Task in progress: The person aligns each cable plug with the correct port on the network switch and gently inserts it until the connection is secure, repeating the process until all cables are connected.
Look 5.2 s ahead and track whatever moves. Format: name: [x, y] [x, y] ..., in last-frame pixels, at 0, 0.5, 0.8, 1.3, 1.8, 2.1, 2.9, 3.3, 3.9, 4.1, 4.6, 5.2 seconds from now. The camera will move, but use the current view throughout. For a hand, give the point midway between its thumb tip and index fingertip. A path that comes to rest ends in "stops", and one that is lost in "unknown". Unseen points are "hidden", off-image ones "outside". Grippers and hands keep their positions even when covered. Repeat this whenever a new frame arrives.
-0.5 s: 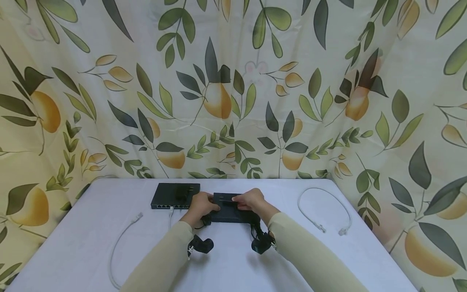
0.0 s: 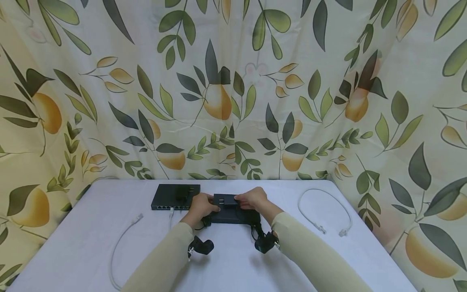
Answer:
black network switch: [233, 213] [236, 210] [236, 211] [238, 211] [241, 214] [243, 218] [244, 220] [244, 220] [248, 221] stops
black power adapter: [229, 200] [230, 202] [230, 202] [233, 202] [236, 202] [238, 204] [238, 204] [239, 205] [243, 206] [244, 206] [247, 207] [250, 209]
left hand: [225, 204] [225, 204] [224, 204] [226, 203] [231, 201] [235, 202] [235, 201] [229, 205] [233, 208] [234, 206] [238, 205] [244, 204]
right hand: [248, 197] [264, 196] [263, 198] [267, 202] [273, 210] [274, 221] [264, 211] [263, 211] [268, 215] [269, 217] [270, 222] [275, 215]

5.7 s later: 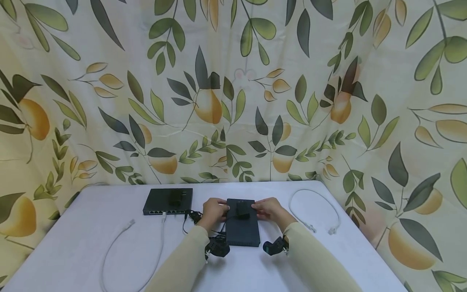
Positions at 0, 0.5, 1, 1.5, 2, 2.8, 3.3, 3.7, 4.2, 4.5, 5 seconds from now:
black power adapter: [242, 210] [242, 210] [243, 210] [243, 210] [248, 212] [253, 213] stops
left hand: [236, 205] [237, 206] [237, 226] [238, 228] [240, 224] [240, 219] [241, 219] [234, 219] [237, 229] [236, 227] [232, 218]
right hand: [261, 205] [261, 206] [261, 206] [262, 206] [271, 210] [281, 215] [270, 208] [271, 208] [271, 207] [271, 208] [274, 212]

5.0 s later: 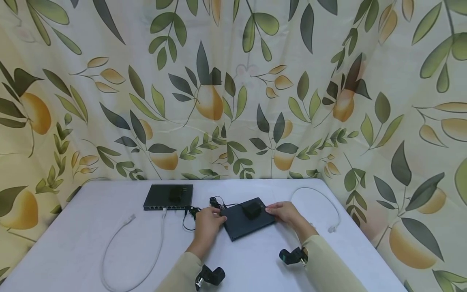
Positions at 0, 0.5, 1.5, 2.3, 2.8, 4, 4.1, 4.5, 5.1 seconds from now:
black network switch: [247, 220] [246, 218] [242, 216] [237, 207] stops
black power adapter: [252, 209] [251, 211] [248, 209] [243, 201] stops
left hand: [232, 215] [230, 209] [230, 210] [225, 203] stops
right hand: [275, 210] [275, 215] [272, 215] [267, 205] [267, 206] [315, 219] [315, 220] [315, 222] [314, 227]

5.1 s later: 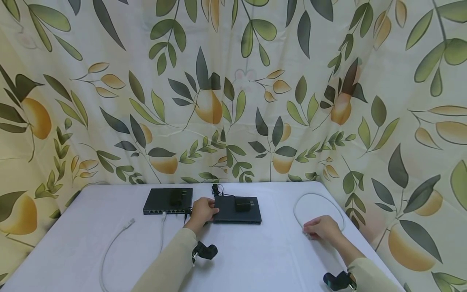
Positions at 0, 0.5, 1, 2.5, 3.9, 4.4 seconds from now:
white ethernet cable: [316, 194] [319, 199] [319, 203] [324, 216] [327, 220] [332, 224]
right hand: [313, 229] [309, 234] [303, 237] [286, 239] [285, 244] [284, 244]

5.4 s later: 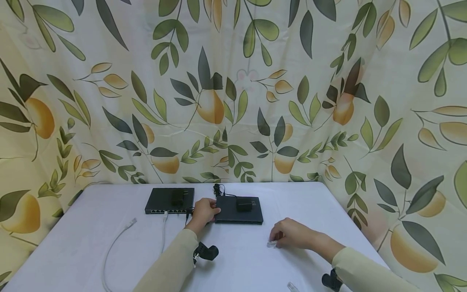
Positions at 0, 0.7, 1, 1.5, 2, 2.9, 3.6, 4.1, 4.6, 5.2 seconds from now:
white ethernet cable: [332, 264] [317, 269] [300, 271] [293, 284] [283, 286] [259, 288] [236, 282] [235, 277] stops
right hand: [280, 243] [274, 242] [271, 242] [269, 240] [269, 238] [268, 234] [268, 232] [268, 230] [268, 228] [269, 226]

